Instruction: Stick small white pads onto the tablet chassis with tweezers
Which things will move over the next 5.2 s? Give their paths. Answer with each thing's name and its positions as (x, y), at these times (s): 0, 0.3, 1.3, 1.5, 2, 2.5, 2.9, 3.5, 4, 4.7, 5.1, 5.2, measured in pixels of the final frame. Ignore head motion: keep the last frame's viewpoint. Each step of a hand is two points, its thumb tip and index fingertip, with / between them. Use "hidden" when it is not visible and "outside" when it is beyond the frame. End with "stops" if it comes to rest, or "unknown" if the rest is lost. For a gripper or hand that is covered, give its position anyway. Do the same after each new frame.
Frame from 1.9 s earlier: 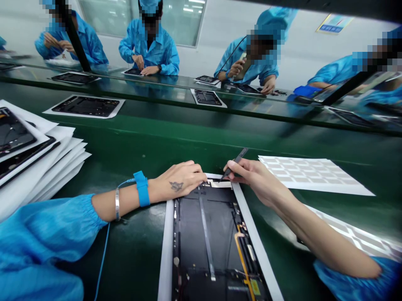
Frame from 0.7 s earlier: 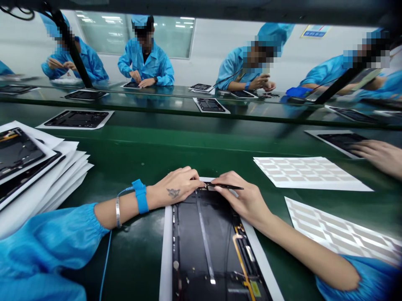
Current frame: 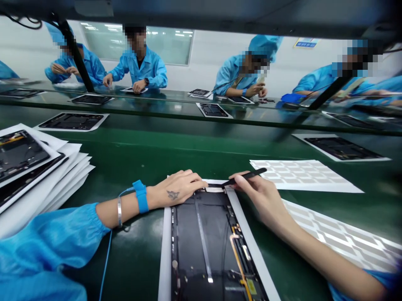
black tweezers: (244, 176) (246, 177) (245, 176) (230, 184) (229, 186) (249, 187) (266, 175) (272, 173) (276, 174) (274, 175) (277, 174) (274, 176)
left hand: (195, 187)/(204, 188) (194, 188)/(208, 190) (203, 189)/(219, 189) (192, 189)/(204, 190) (192, 187)/(203, 191) (193, 188)/(202, 192) (210, 188)/(209, 187) (221, 187)/(221, 185) (211, 193)/(225, 197) (192, 186)/(209, 190) (192, 183)/(200, 177) (193, 182)/(194, 179)
right hand: (233, 176)/(229, 181) (236, 175)/(234, 181) (235, 176)/(227, 177) (226, 182)/(221, 190) (224, 186)/(217, 192) (239, 186)/(234, 192) (255, 172)/(244, 173) (265, 169)/(254, 171) (265, 170)/(253, 172) (263, 171)/(251, 172) (265, 170)/(250, 172) (268, 170)/(250, 172)

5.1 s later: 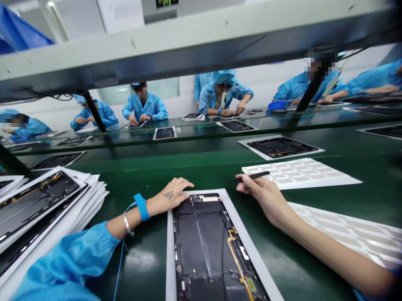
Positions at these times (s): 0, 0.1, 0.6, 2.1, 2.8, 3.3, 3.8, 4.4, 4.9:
black tweezers: (253, 176) (251, 179) (280, 171) (222, 145) (401, 200) (394, 220) (348, 218) (334, 214) (350, 209)
black tablet chassis on white liner: (209, 247) (207, 245) (194, 173) (150, 156) stops
black tablet chassis on white liner: (280, 147) (280, 147) (280, 147) (238, 149) (216, 236) (207, 268) stops
left hand: (189, 195)/(195, 189) (189, 194)/(191, 192) (169, 151)/(168, 152) (187, 179)/(192, 168) outside (312, 260)/(321, 246) (304, 253)/(322, 248) stops
right hand: (241, 175)/(236, 178) (242, 174)/(236, 178) (266, 165)/(254, 167) (218, 157)/(219, 153) (386, 193)/(327, 178) (365, 217)/(353, 212) (334, 213)/(326, 223) (318, 208)/(323, 224) (336, 200)/(332, 212)

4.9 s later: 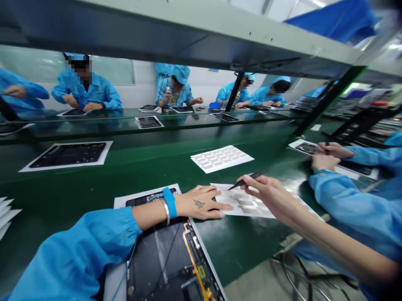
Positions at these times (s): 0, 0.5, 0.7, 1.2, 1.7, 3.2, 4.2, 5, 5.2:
black tweezers: (247, 179) (205, 174) (169, 176) (176, 180) (173, 180) (175, 180) (170, 188) (185, 180) (184, 180)
black tablet chassis on white liner: (165, 255) (173, 257) (174, 252) stops
small white adhesive pad: (225, 191) (181, 195) (154, 197) (161, 196) (160, 197) (162, 198) (160, 199) (164, 198) (164, 197)
left hand: (225, 218)/(234, 209) (141, 195)/(141, 197) (143, 200)/(144, 202) (143, 202)/(154, 200) (143, 202)/(154, 201) (142, 203)/(157, 201) (144, 203)/(156, 201) (147, 205)/(162, 201) (147, 205)/(162, 201)
right hand: (241, 175)/(239, 183) (193, 175)/(196, 179) (159, 178)/(166, 182) (169, 180)/(174, 187) (165, 180)/(172, 187) (165, 181)/(172, 188) (162, 191)/(163, 195) (175, 181)/(181, 185) (175, 180)/(180, 184)

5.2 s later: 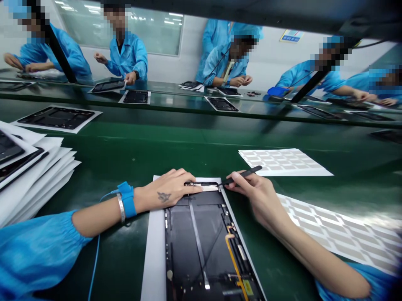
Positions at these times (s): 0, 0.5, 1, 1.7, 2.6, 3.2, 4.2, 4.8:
black tweezers: (240, 176) (239, 177) (251, 170) (196, 186) (226, 195) (213, 193) (252, 184) (239, 182)
black tablet chassis on white liner: (205, 243) (205, 243) (205, 243) (205, 243) (205, 243) (205, 243) hidden (155, 106)
left hand: (187, 189)/(203, 190) (186, 189)/(204, 191) (198, 186)/(217, 187) (185, 190)/(189, 193) (186, 188)/(193, 191) (187, 186)/(195, 189) unknown
right hand: (230, 173)/(229, 178) (227, 175)/(227, 180) (237, 166)/(230, 169) (203, 187)/(200, 193) (222, 195)/(212, 198) (212, 189)/(202, 191) (247, 176)/(241, 186) (231, 177)/(227, 185)

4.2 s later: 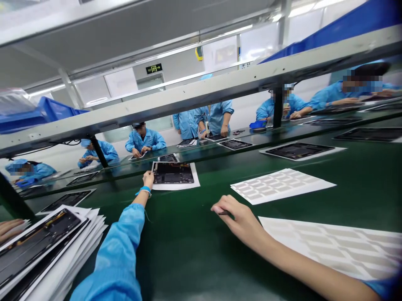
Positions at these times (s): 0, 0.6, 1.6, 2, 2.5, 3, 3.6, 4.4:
black tweezers: (223, 213) (222, 215) (222, 220) (222, 221) (222, 223) stops
right hand: (217, 208)/(217, 217) (214, 212)/(215, 220) (211, 217)/(214, 226) (213, 219)/(215, 228) (213, 220)/(215, 230) stops

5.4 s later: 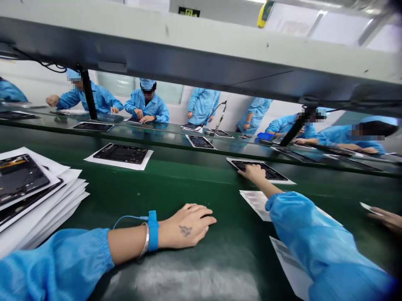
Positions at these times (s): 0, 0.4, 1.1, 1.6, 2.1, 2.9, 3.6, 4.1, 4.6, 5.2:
black tweezers: (234, 180) (233, 169) outside (376, 270) (335, 249) (321, 243) (312, 235) (223, 209) stops
black tablet chassis on white liner: (259, 171) (250, 171) (208, 263) outside outside outside outside (206, 297) stops
small white adhesive pad: hidden hidden hidden hidden hidden (299, 257) (266, 242) (208, 224) stops
left hand: (208, 227)/(216, 223) (203, 218)/(213, 209) outside (289, 282)/(294, 273) (287, 272)/(303, 273) (285, 272)/(300, 275) (201, 219)/(197, 219) (184, 219)/(195, 226) stops
right hand: (240, 171)/(244, 169) (230, 173)/(231, 171) outside/(340, 257) (368, 266)/(340, 258) (324, 241)/(314, 249) (311, 237)/(310, 251) (302, 234)/(286, 233) (216, 205)/(223, 220) stops

